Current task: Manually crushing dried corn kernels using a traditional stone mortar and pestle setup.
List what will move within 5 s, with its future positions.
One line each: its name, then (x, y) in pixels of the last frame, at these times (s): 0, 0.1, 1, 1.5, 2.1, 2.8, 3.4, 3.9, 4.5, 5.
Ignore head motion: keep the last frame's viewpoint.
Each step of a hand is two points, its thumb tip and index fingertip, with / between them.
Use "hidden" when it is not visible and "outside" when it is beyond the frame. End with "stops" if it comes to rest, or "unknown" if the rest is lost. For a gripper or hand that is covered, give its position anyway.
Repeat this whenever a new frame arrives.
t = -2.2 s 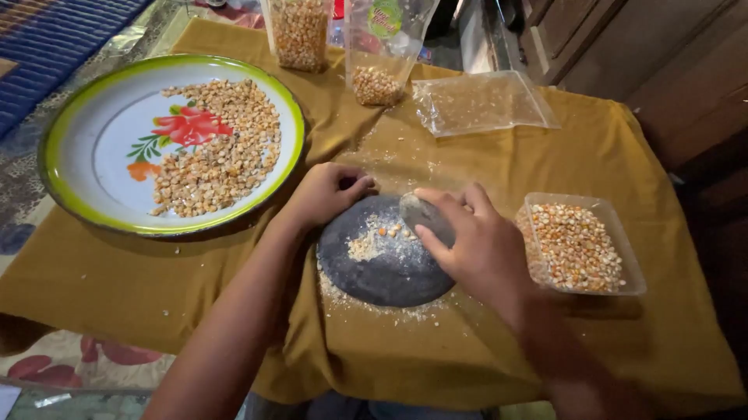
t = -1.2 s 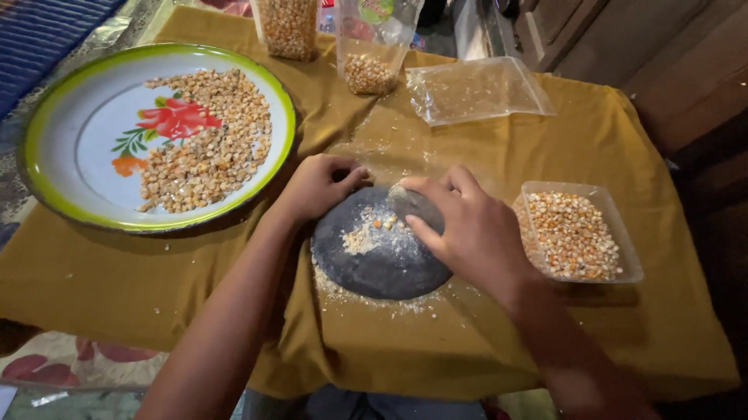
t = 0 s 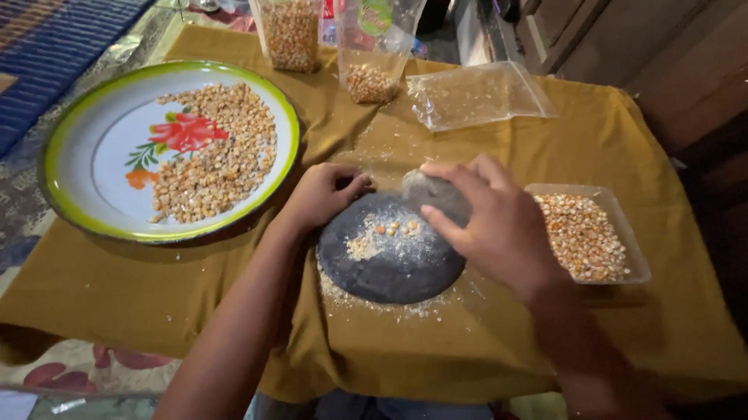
small grey oval pestle stone: (435, 196) (427, 205) (435, 160) (430, 165) (428, 168) (429, 166) (427, 169) (427, 168) (430, 166) (437, 202)
left hand: (374, 177)/(370, 186) (374, 176)/(372, 186) (375, 177)/(374, 189) (413, 229)/(410, 209) (413, 225)/(407, 218) (210, 183)/(204, 183) (387, 240)/(385, 236) (414, 240)/(409, 232) (362, 175)/(363, 174) (362, 175)/(363, 174)
right hand: (430, 214)/(428, 173) (420, 218)/(424, 186) (431, 156)/(443, 132) (423, 165)/(433, 136) (423, 163)/(434, 136) (425, 159)/(432, 139) (421, 164)/(433, 139) (420, 162)/(431, 138) (416, 170)/(435, 139) (432, 220)/(431, 172)

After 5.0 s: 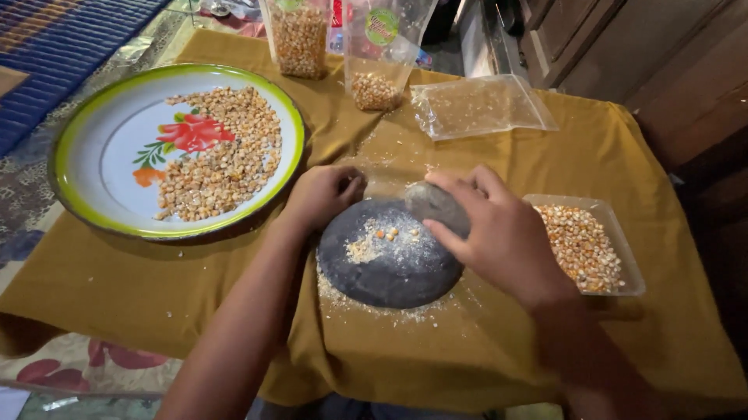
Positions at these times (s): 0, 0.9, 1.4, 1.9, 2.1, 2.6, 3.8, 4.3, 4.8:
small grey oval pestle stone: (436, 209) (433, 212) (432, 210) (435, 215) (451, 180) (438, 175) stops
left hand: (364, 181)/(364, 180) (364, 184)/(364, 193) (365, 184)/(365, 192) (364, 185)/(365, 192) (368, 186)/(367, 181) (368, 184)/(368, 181) (405, 241)/(400, 237) (333, 214)/(333, 206) (197, 177)/(195, 170)
right hand: (431, 226)/(431, 180) (423, 224)/(421, 185) (424, 225)/(422, 181) (425, 227)/(422, 188) (438, 183)/(445, 143) (437, 168)/(445, 145) stops

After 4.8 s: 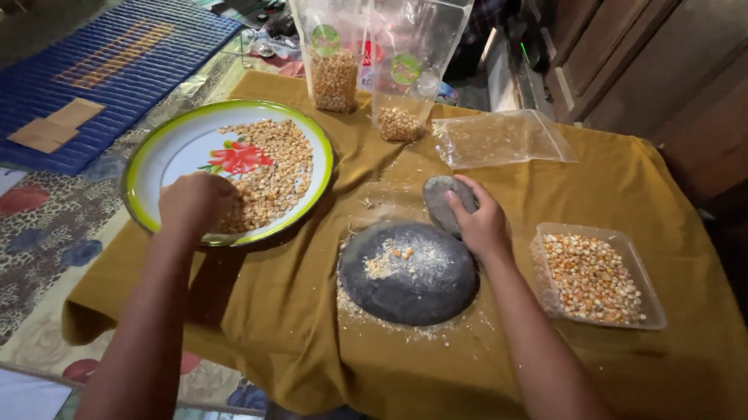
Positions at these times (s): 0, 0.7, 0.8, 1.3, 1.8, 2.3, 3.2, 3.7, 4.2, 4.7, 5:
small grey oval pestle stone: (449, 204) (448, 204) (449, 203) (448, 203) (447, 202) (449, 228) (435, 245) (435, 245) (425, 251) (433, 243) (433, 243)
left hand: (236, 197)/(235, 191) (411, 257)/(413, 247) (415, 261)/(413, 257) (429, 257)/(433, 245) (368, 217)/(384, 219) stops
right hand: (450, 196)/(456, 177) (450, 198)/(456, 178) (451, 198)/(457, 178) (448, 198)/(455, 178) (440, 204)/(455, 179) (443, 240)/(440, 202) (433, 259)/(423, 232) (431, 255)/(427, 233) (421, 264)/(412, 237) (430, 255)/(422, 227) (426, 257)/(428, 234)

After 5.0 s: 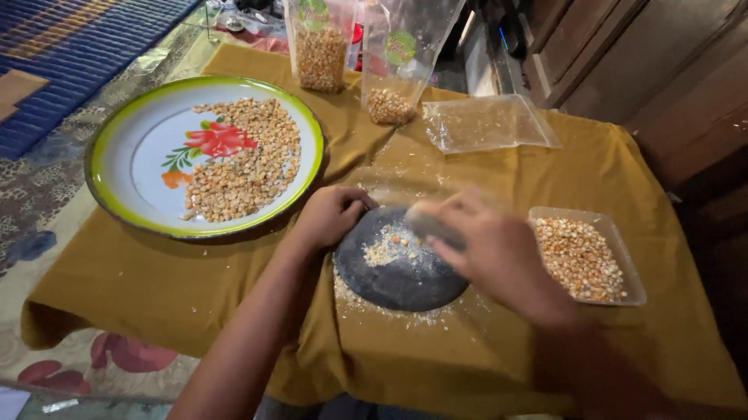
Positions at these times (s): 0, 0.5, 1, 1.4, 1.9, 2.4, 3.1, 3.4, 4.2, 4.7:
small grey oval pestle stone: (435, 228) (427, 235) (431, 233) (444, 215) (438, 217) (458, 191) (452, 180) stops
left hand: (363, 203)/(374, 207) (363, 203)/(373, 206) (364, 202)/(374, 205) (361, 203)/(372, 207) (362, 202)/(374, 207) (361, 205)/(372, 207) (381, 214)/(392, 211) (415, 256)/(409, 248) (374, 228)/(381, 218) (216, 182)/(224, 190)
right hand: (428, 242)/(428, 218) (426, 250)/(413, 219) (425, 244)/(428, 222) (433, 226)/(440, 206) (431, 227)/(425, 200) (445, 206)/(449, 166) (448, 178)/(457, 153) (447, 179)/(456, 154) (446, 178)/(455, 154) (451, 172)/(455, 155)

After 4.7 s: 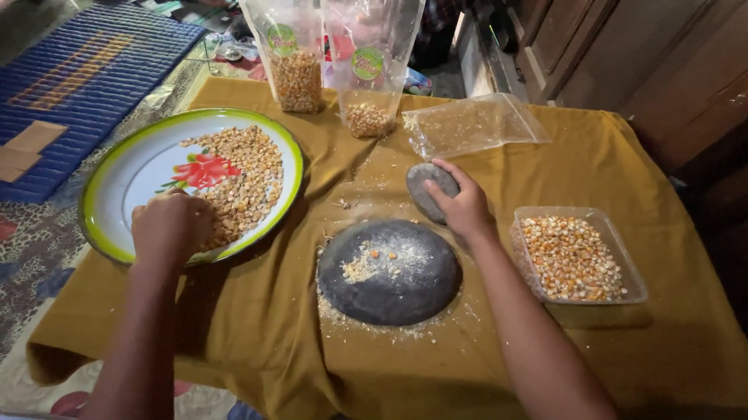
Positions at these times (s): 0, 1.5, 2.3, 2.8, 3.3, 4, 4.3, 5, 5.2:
small grey oval pestle stone: (431, 190) (418, 224) (401, 237) (397, 243) (398, 240) (391, 233) (404, 245) (428, 180) (430, 189)
left hand: (203, 212)/(212, 219) (356, 210)/(359, 217) stops
right hand: (427, 181)/(432, 162) (411, 236)/(402, 196) (401, 250)/(392, 225) (396, 255)/(390, 234) (388, 252)/(396, 232) (385, 245)/(388, 221) (401, 255)/(408, 235) (423, 184)/(432, 151) (422, 187)/(435, 162)

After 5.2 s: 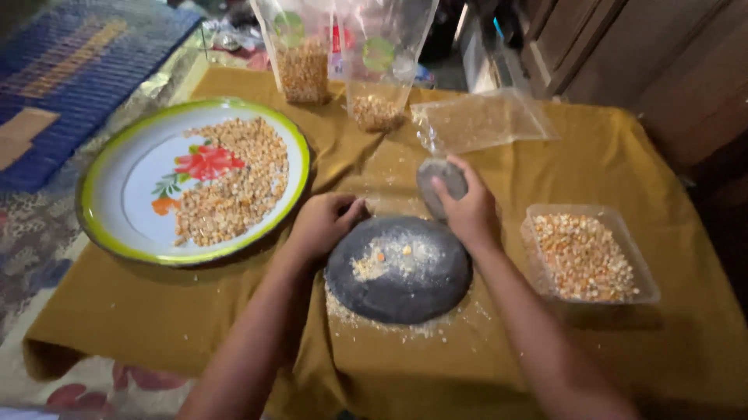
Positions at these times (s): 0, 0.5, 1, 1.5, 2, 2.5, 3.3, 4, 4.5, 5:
small grey oval pestle stone: (441, 186) (438, 189) (438, 188) (438, 187) (437, 188) (435, 188) (436, 188) (450, 190) (436, 213) (429, 215)
left hand: (368, 203)/(366, 212) (400, 248)/(404, 240) (406, 261)/(407, 252) (317, 208)/(314, 209) (197, 207)/(196, 206) (358, 265)/(359, 261) (414, 259)/(403, 254) (371, 202)/(371, 208) stops
right hand: (433, 183)/(447, 157) (433, 185)/(445, 159) (432, 186)/(444, 159) (431, 185)/(443, 159) (433, 183)/(442, 161) (430, 184)/(440, 158) (430, 184)/(441, 159) (443, 181)/(453, 163) (431, 224)/(421, 189) (423, 229)/(418, 197)

